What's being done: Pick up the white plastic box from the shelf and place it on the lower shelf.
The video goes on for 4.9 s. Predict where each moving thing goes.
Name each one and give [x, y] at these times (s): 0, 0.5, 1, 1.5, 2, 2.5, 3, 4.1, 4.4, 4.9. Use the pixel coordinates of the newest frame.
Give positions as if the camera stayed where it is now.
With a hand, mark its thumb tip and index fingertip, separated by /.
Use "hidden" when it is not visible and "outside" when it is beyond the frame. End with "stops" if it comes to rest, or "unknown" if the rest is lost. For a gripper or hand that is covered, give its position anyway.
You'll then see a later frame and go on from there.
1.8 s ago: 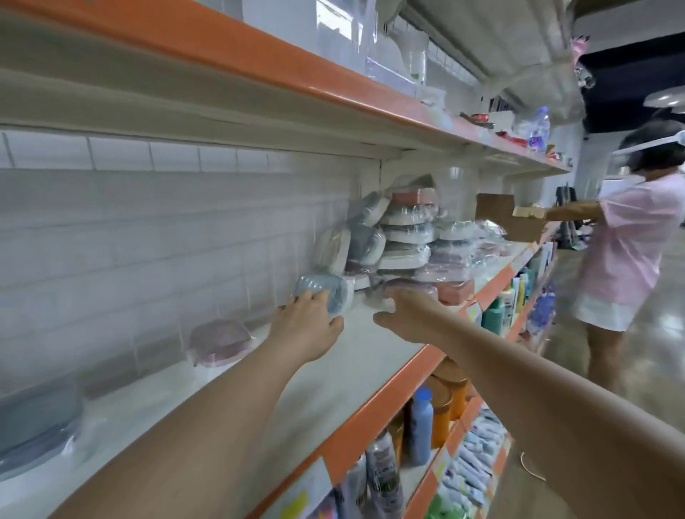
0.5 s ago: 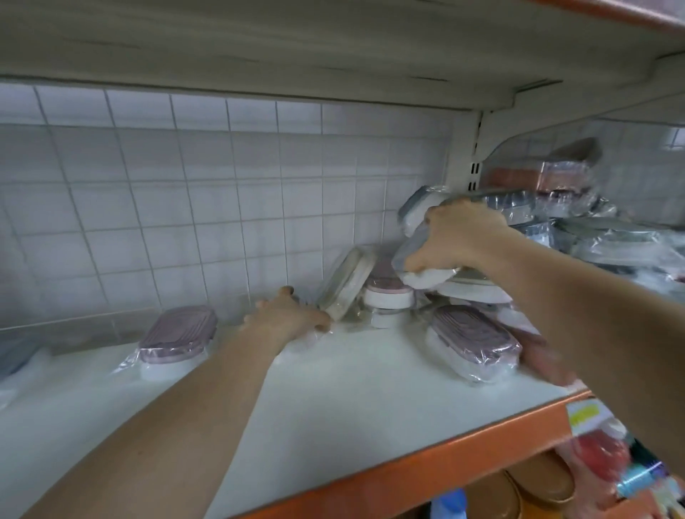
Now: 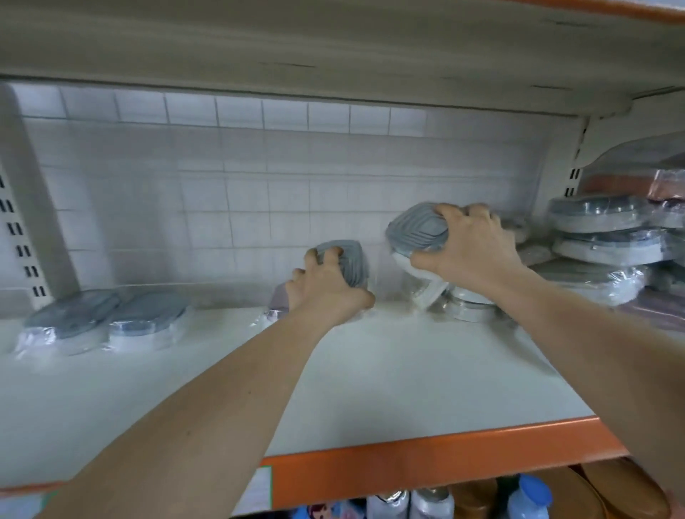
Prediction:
blue-lidded plastic box: [342, 268] [93, 272] [148, 277] [190, 268] [217, 277] [213, 310] [218, 317] [211, 316] stops
blue-lidded plastic box: [420, 240] [172, 277] [211, 296] [240, 281] [263, 292] [264, 306] [254, 305] [274, 314] stops
white box with pale green lid: [430, 292] [430, 292] [430, 292] [430, 292] [430, 292] [430, 292] [430, 292] [436, 267] [440, 243] [414, 295]
blue-lidded plastic box: [493, 224] [493, 224] [493, 224] [493, 224] [493, 224] [493, 224] [493, 224] [484, 239] [494, 216] [490, 278]
left hand: [371, 296]/[337, 246] [112, 303]/[87, 250] [160, 304]/[146, 259] [210, 281]/[187, 254] [238, 292]/[216, 263] [232, 329]/[218, 296] [228, 311]/[214, 283] [437, 287]/[419, 262] [433, 258]/[424, 237] [405, 310]/[406, 260]
right hand: [408, 254]/[434, 207] [164, 289]/[209, 246] [196, 299]/[249, 277] [227, 280]/[267, 272] [242, 292]/[289, 281] [247, 310]/[287, 292] [236, 297]/[277, 278] [504, 243]/[484, 216] [505, 231]/[502, 200] [499, 297]/[507, 255]

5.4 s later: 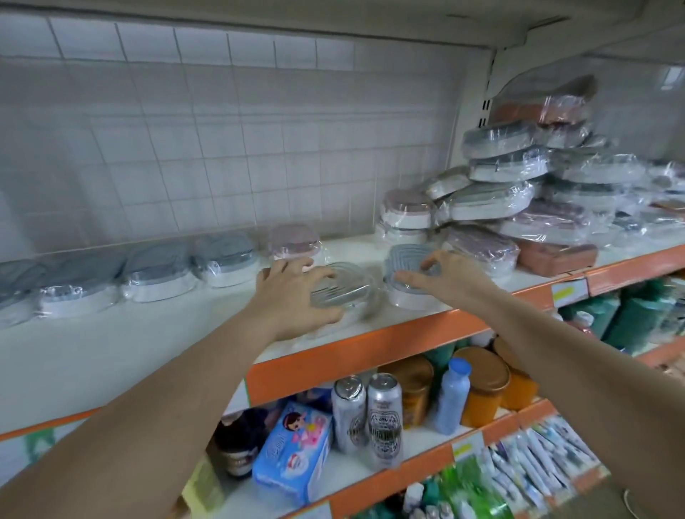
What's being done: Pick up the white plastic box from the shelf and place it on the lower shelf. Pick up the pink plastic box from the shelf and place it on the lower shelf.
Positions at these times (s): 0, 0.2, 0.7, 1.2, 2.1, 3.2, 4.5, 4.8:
white box with pale green lid: [340, 291] [340, 292] [147, 245] outside outside outside hidden hidden
blue-lidded plastic box: [412, 274] [412, 274] [244, 204] outside hidden hidden hidden hidden
left hand: [344, 306]/[343, 266] [339, 317]/[337, 273] [163, 270]/[129, 227] outside outside unknown
right hand: [395, 275]/[422, 262] [386, 273]/[417, 251] [226, 219]/[251, 184] outside outside outside [414, 349]/[445, 258] [519, 228]/[548, 182]

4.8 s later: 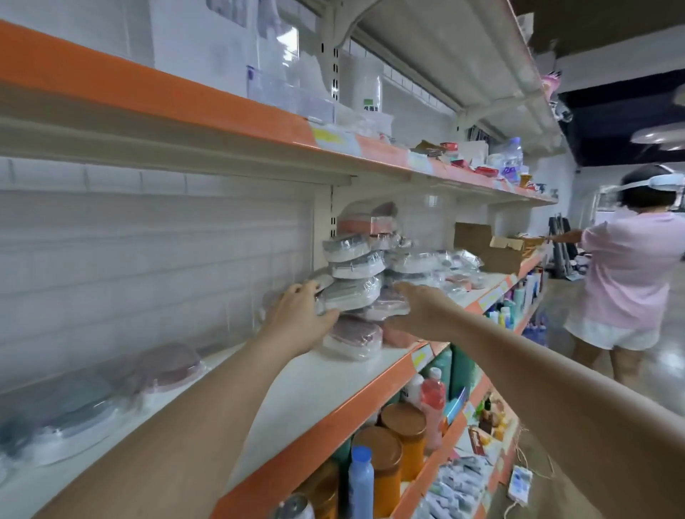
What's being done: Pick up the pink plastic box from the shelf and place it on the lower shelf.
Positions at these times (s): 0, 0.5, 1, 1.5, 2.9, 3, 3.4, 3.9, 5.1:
blue-lidded plastic box: [347, 247] [364, 240] [355, 235] [250, 267] outside outside outside hidden hidden
blue-lidded plastic box: [359, 265] [365, 263] [355, 261] [286, 270] outside outside outside hidden hidden
left hand: [338, 308]/[322, 281] [369, 240]/[345, 224] [357, 234]/[337, 229] [257, 276]/[217, 253] outside outside outside [157, 361]/[136, 315] [329, 283]/[313, 270]
right hand: [383, 320]/[391, 283] [355, 271]/[375, 238] [355, 264]/[371, 241] [294, 286]/[301, 249] outside outside outside [202, 344]/[227, 324] [353, 296]/[350, 271]

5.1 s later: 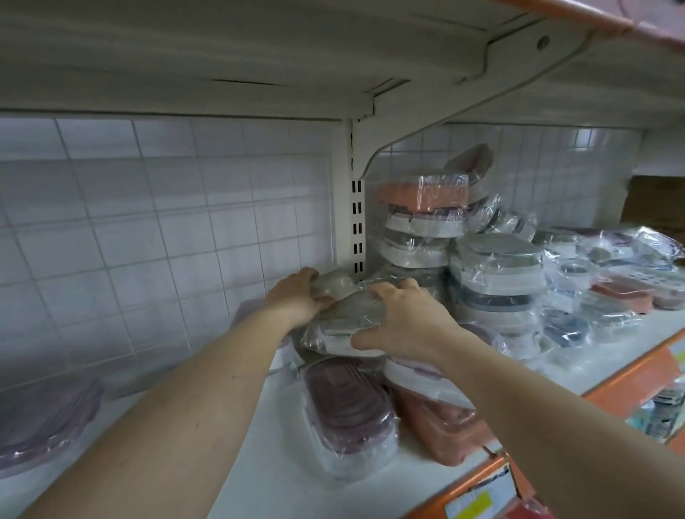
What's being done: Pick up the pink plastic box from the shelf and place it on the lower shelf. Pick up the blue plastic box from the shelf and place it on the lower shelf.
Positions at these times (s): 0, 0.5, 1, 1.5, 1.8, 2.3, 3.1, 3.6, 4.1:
white box with pale green lid: [334, 285] [313, 269] [259, 312] [237, 300] [49, 330] hidden hidden hidden hidden
white box with pale green lid: [353, 324] [373, 317] [335, 322] [339, 298] [206, 309] hidden hidden hidden hidden
left hand: [335, 297]/[317, 269] [299, 272]/[290, 254] [254, 354]/[226, 315] [250, 321]/[194, 306] [23, 376]/outside unknown
right hand: [351, 337]/[366, 280] [371, 329]/[392, 274] [322, 343]/[357, 291] [315, 328]/[357, 268] [143, 362]/[218, 272] unknown

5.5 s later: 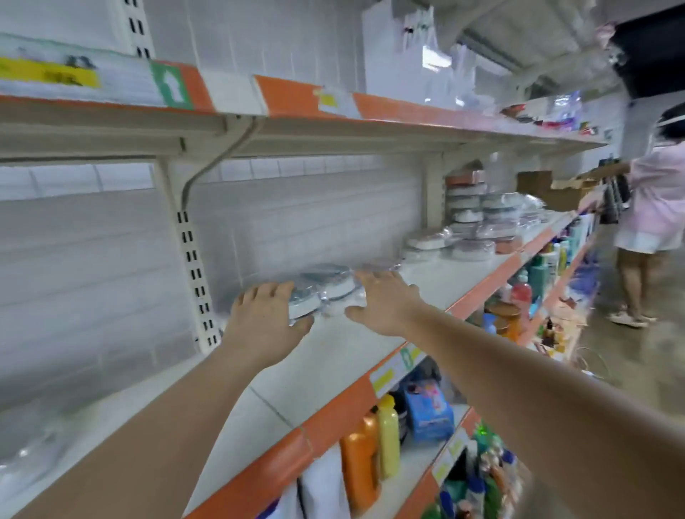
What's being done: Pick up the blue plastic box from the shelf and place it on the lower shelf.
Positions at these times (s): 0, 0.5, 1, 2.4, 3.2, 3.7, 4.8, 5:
pink-lidded plastic box: [436, 240] [436, 240] [436, 240] [433, 237] [416, 258] [407, 258] stops
pink-lidded plastic box: [477, 249] [477, 249] [477, 249] [476, 241] [419, 245] [412, 251] [425, 247] [425, 247]
left hand: [313, 308]/[293, 274] [509, 265]/[485, 244] [483, 245]/[464, 234] [447, 239]/[426, 233] [433, 262]/[408, 254] [421, 261]/[397, 253] [452, 246]/[435, 236] [443, 250]/[431, 239]
right hand: [343, 303]/[353, 268] [539, 265]/[533, 241] [508, 255]/[502, 238] [471, 237]/[470, 241] [421, 238]/[413, 236] [413, 256]/[408, 247] [465, 228]/[458, 219] [456, 232]/[443, 221]

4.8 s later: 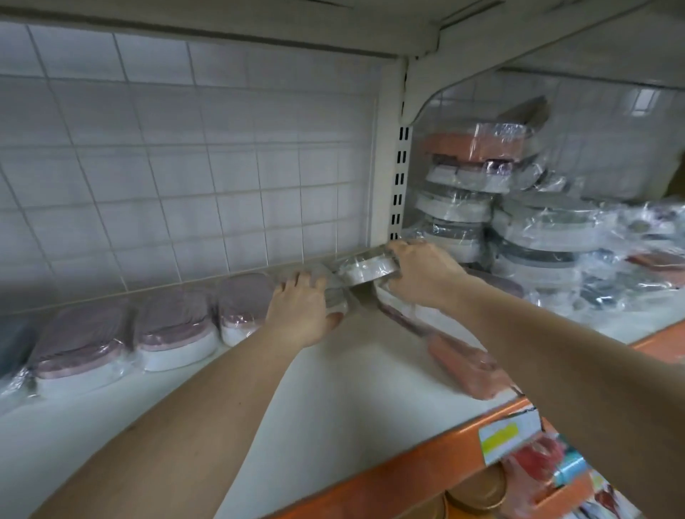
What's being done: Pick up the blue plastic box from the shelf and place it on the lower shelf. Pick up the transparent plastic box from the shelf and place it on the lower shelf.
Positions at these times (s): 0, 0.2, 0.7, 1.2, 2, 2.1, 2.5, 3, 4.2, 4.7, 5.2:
translucent pale green box: [321, 291] [320, 287] [331, 285] [332, 317] [214, 410] [218, 413] [186, 418] hidden hidden hidden hidden
translucent pale green box: [366, 268] [359, 268] [346, 237] [366, 236] [336, 338] [335, 340] [317, 345] outside outside outside hidden
left hand: [343, 308]/[326, 272] [331, 309]/[321, 275] [327, 281]/[322, 265] [323, 314]/[325, 287] [292, 415]/[266, 351] [288, 416]/[264, 350] [256, 414]/[231, 348] unknown
right hand: [386, 276]/[388, 245] [378, 274]/[362, 239] [360, 239]/[377, 221] [377, 246]/[401, 209] [296, 367]/[337, 326] [300, 367]/[336, 328] [299, 369]/[321, 319] outside unknown

